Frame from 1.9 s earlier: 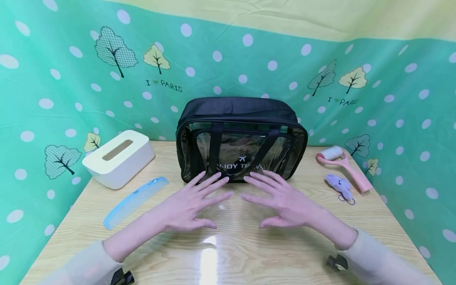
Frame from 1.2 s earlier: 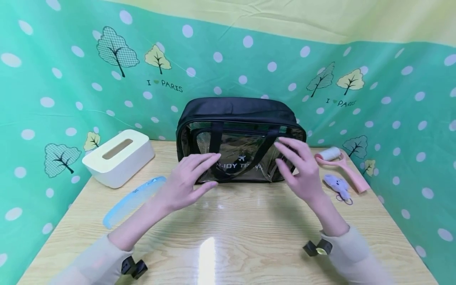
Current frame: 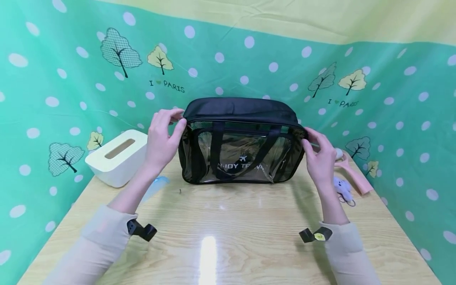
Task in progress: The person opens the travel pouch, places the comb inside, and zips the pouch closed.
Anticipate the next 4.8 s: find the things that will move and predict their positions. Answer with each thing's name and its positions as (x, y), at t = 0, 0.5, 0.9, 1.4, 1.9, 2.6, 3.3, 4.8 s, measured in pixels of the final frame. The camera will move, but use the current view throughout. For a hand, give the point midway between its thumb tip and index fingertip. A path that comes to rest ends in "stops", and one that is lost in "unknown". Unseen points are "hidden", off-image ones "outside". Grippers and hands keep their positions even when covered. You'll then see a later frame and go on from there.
left hand: (180, 114) (171, 114) (175, 126) (177, 136) (175, 140) (172, 136) (170, 126) (179, 109)

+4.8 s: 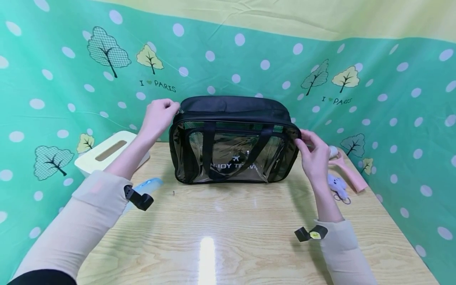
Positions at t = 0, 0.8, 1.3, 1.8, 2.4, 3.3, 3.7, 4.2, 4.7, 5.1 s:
left hand: (169, 109) (178, 105) (185, 102) (192, 99) (199, 98) (216, 94) (222, 94) (229, 94) (239, 95) (247, 95)

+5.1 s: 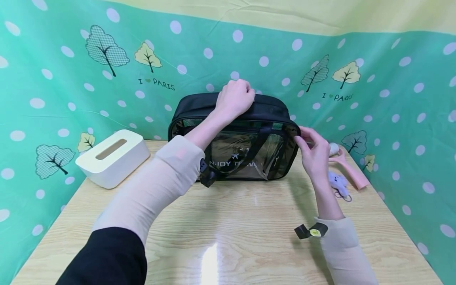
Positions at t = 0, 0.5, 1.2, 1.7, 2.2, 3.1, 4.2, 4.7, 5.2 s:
left hand: (245, 92) (259, 94) (277, 97) (288, 101) (291, 102) (247, 91) (180, 98) (163, 111) (149, 129)

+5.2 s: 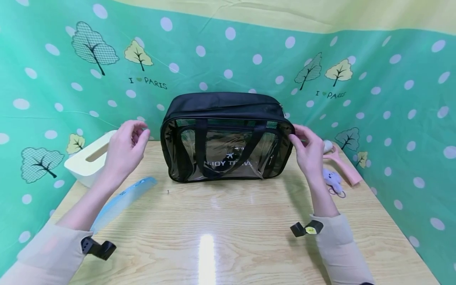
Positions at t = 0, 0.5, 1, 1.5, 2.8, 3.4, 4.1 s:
light blue comb: (124, 201) (124, 201) (124, 201) (124, 201) (134, 192) (135, 191) (124, 187)
left hand: (141, 129) (138, 145) (135, 164) (133, 177) (129, 195) (127, 195) (125, 190)

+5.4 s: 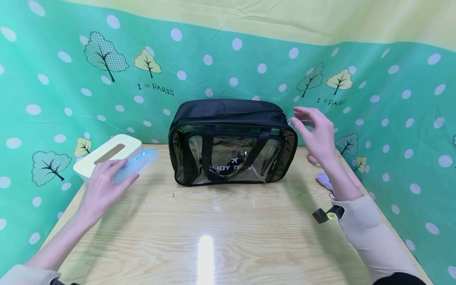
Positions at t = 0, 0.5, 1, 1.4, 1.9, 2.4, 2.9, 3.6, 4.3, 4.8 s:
light blue comb: (130, 169) (133, 159) (136, 147) (139, 135) (143, 122) (157, 105) (181, 100) (212, 107) (227, 112) (230, 115)
left hand: (127, 169) (131, 160) (133, 147) (137, 135) (142, 120) (157, 104) (182, 98) (214, 105) (229, 110) (231, 112)
right hand: (292, 113) (278, 100) (265, 101) (256, 107) (253, 112) (252, 116) stops

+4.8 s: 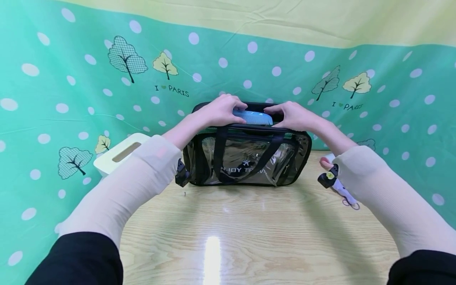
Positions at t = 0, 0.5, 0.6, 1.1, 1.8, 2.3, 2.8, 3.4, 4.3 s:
right hand: (265, 118) (265, 118) (265, 118) (265, 116) (276, 106) (294, 112) (304, 123) (305, 136) (305, 141)

